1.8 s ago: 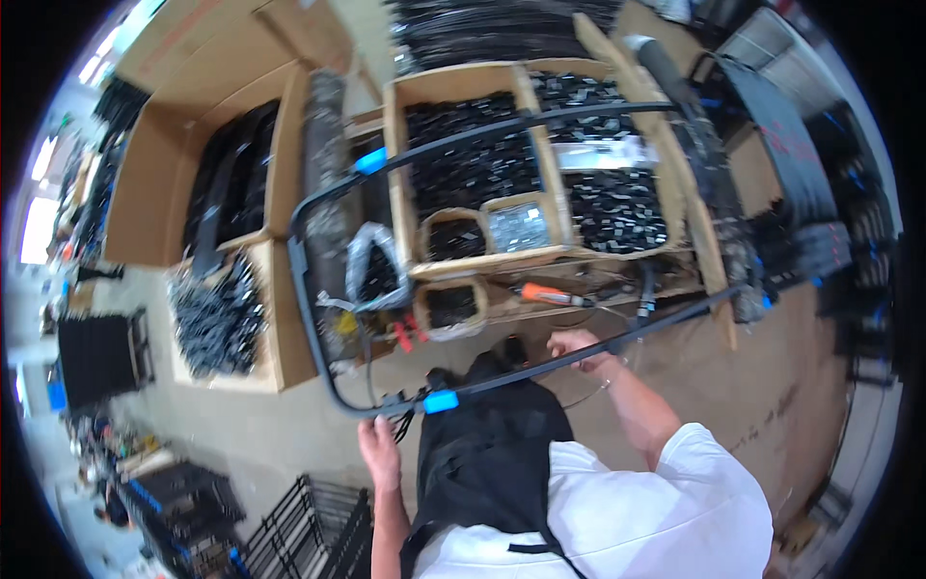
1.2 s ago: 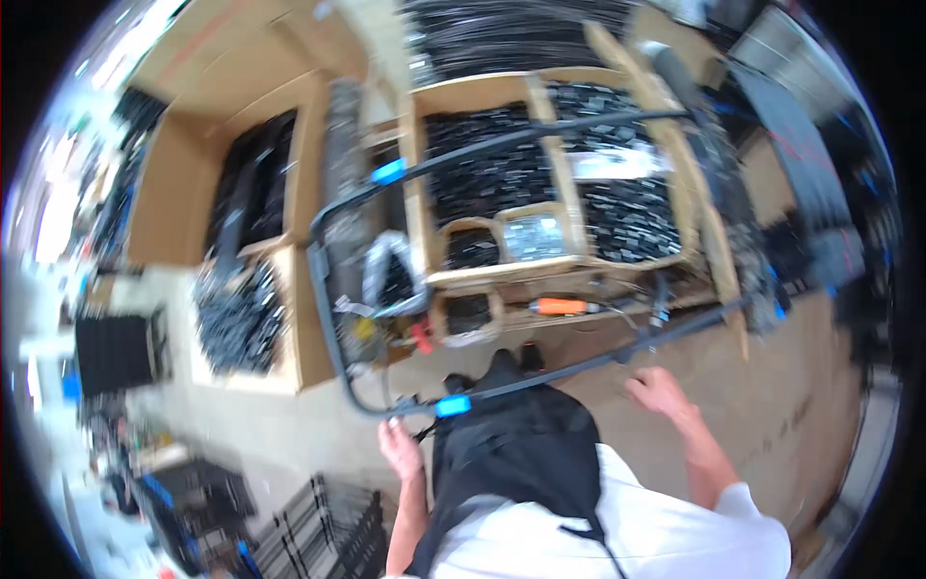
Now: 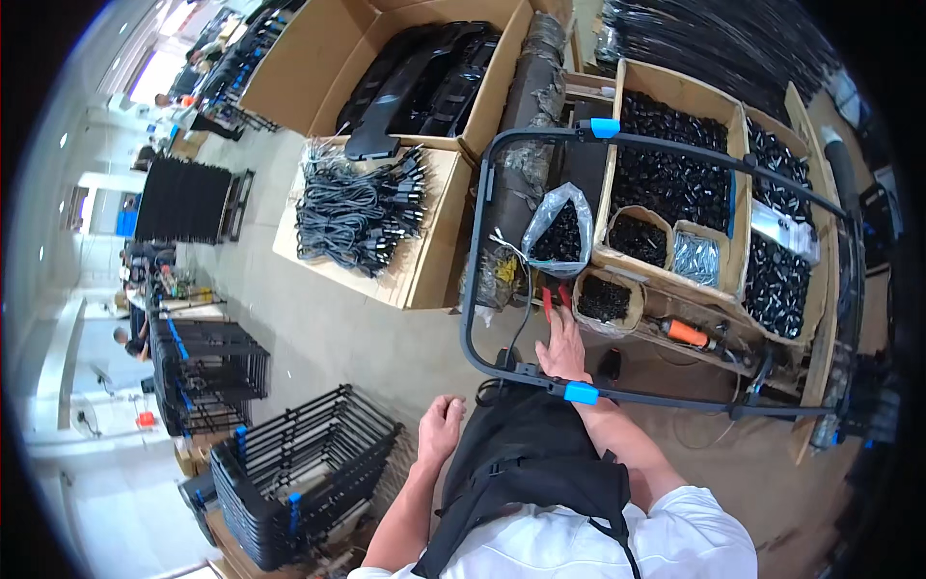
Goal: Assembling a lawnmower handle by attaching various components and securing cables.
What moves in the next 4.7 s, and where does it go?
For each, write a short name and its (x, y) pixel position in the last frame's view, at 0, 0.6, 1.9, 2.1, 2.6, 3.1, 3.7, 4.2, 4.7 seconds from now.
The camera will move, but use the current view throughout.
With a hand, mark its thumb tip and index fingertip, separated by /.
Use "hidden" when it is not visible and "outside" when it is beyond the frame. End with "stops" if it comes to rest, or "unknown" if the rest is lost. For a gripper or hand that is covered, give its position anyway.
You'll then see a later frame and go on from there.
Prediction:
red-handled pliers: (556, 297) (536, 300) (523, 439) (529, 440) (526, 442) (502, 420) stops
black power cord: (495, 385) (495, 385) (496, 393) (493, 396) (498, 394) (506, 389) (511, 384) stops
left hand: (455, 402)/(459, 401) (409, 381)/(414, 379) (485, 424)/(487, 425) (486, 419)/(480, 428) (480, 410)/(484, 416) (477, 352)/(487, 342) (484, 333)/(495, 336) (484, 332)/(489, 341) (484, 332)/(489, 341)
right hand: (540, 347)/(553, 311) (556, 314)/(567, 298) (483, 455)/(494, 438) (485, 455)/(500, 436) (510, 445)/(516, 440) (517, 429)/(539, 401) stops

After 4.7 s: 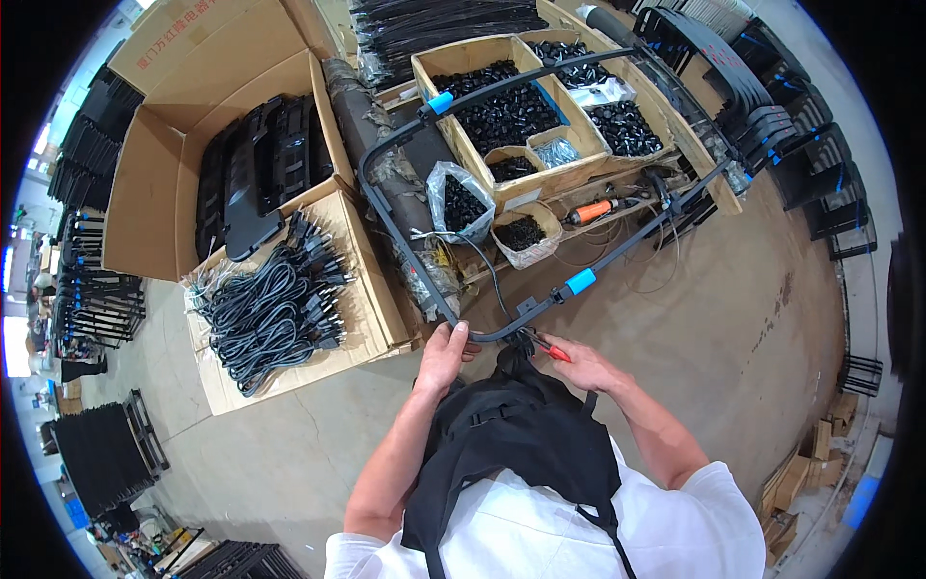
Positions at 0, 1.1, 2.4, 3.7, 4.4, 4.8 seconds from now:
red-handled pliers: (550, 347) (552, 345) (536, 347) (582, 444) (567, 339) (522, 321)
black power cord: (518, 343) (515, 344) (519, 351) (540, 399) (495, 431) (496, 430)
left hand: (462, 323)/(469, 331) (465, 321)/(472, 323) (466, 315)/(472, 323) (553, 404)/(557, 415) (498, 445)/(498, 443) (504, 441)/(505, 442)
right hand: (553, 365)/(545, 334) (557, 361)/(548, 327) (545, 364)/(557, 345) (590, 452)/(588, 434) (562, 362)/(561, 349) (510, 333)/(513, 330)

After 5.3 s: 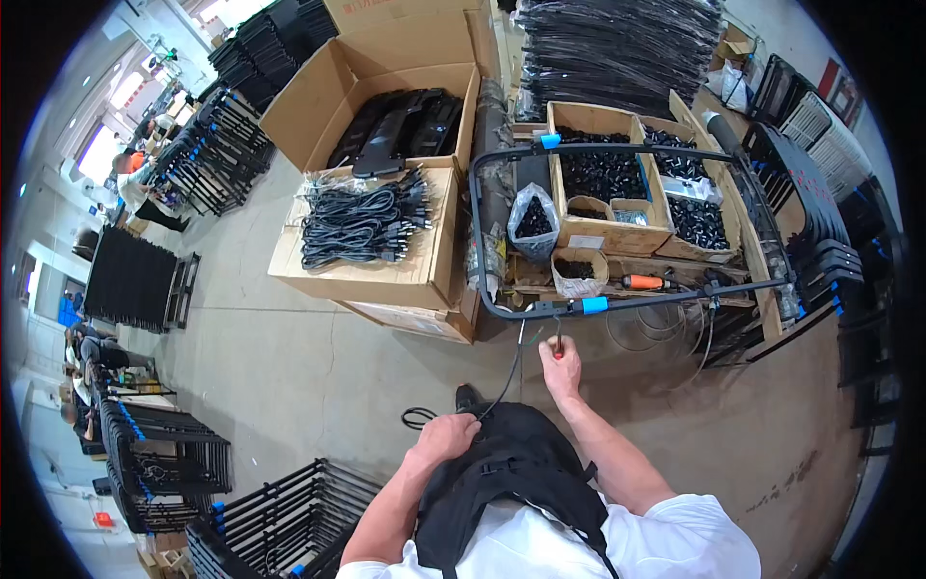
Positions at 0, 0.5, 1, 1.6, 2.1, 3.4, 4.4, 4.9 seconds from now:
red-handled pliers: (558, 342) (541, 330) (548, 332) (558, 299) (570, 298) (580, 289) (606, 274) (608, 268)
black power cord: (475, 417) (509, 425) (508, 417) (540, 368) (556, 311) (470, 512) (347, 228) (362, 231)
left hand: (481, 423)/(474, 426) (510, 433)/(505, 434) (504, 424)/(503, 422) (512, 383)/(513, 386) (540, 315)/(540, 321) (481, 487)/(472, 492) (338, 233)/(339, 247) (323, 247)/(324, 253)
right hand: (542, 346)/(548, 345) (529, 327)/(533, 332) (539, 334)/(543, 331) (550, 302)/(558, 300) (567, 303)/(573, 300) (580, 307)/(578, 312) (595, 292)/(591, 291) (601, 292)/(599, 279)

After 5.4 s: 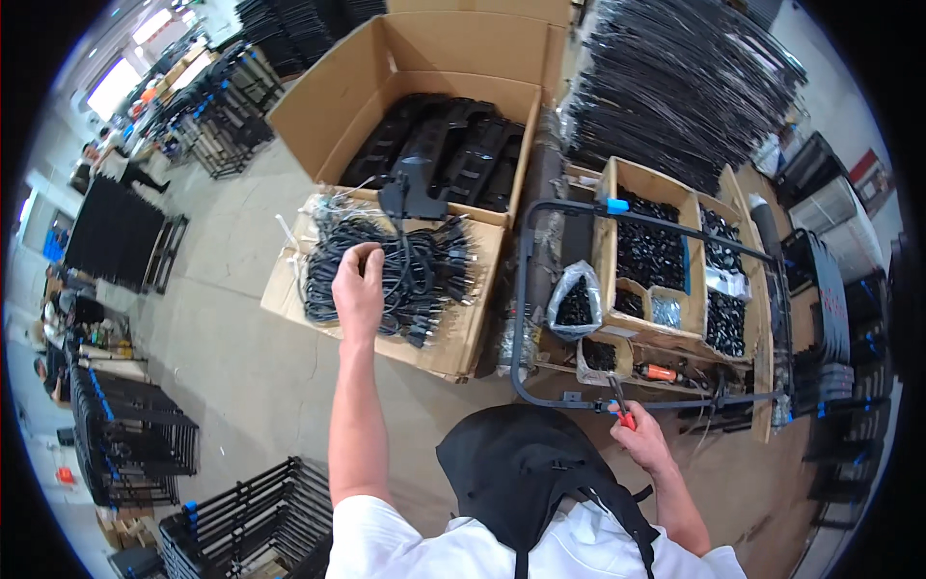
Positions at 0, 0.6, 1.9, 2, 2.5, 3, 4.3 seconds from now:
black tubular metal frame with blue clips: (663, 405) (663, 405) (689, 403) (656, 405) (668, 405) stops
red-handled pliers: (624, 411) (628, 463) (555, 360) stops
left hand: (380, 255)/(378, 251) (568, 305)/(574, 297) (646, 400)/(651, 397) (673, 368)/(675, 363) (684, 234)/(689, 220) (692, 230)/(677, 224) (698, 244)/(691, 214)
right hand: (614, 431)/(613, 413) (612, 478)/(614, 459) (700, 414)/(704, 419) (706, 399)/(715, 403) (698, 408)/(700, 401) (701, 410)/(706, 402) (697, 416)/(707, 414)

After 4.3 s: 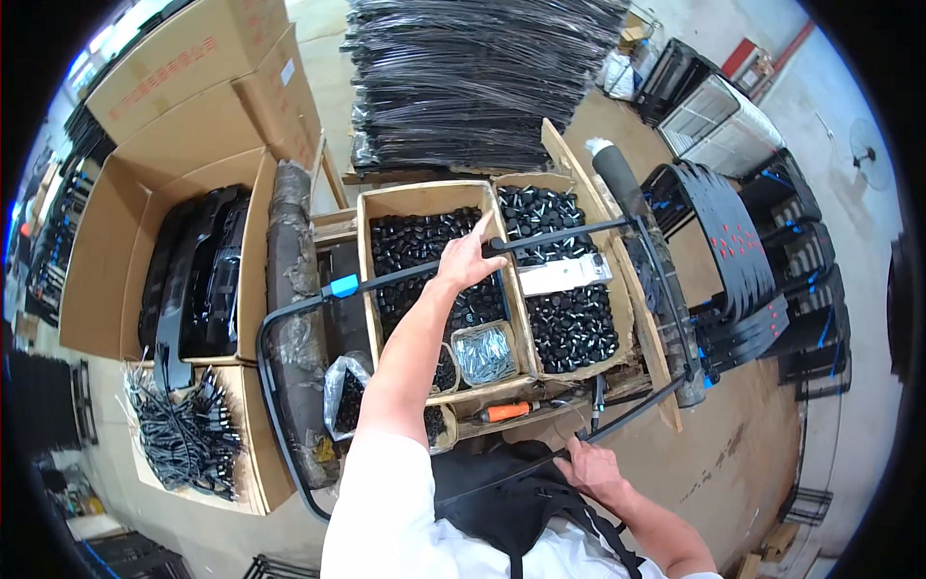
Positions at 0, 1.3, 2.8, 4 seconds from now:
left hand: (498, 258)/(480, 222) (518, 246)/(510, 230) (518, 243)/(498, 234) (507, 248)/(480, 237)
right hand: (555, 463)/(572, 453) (568, 457)/(574, 444) (579, 476)/(583, 459) (551, 470)/(555, 456)

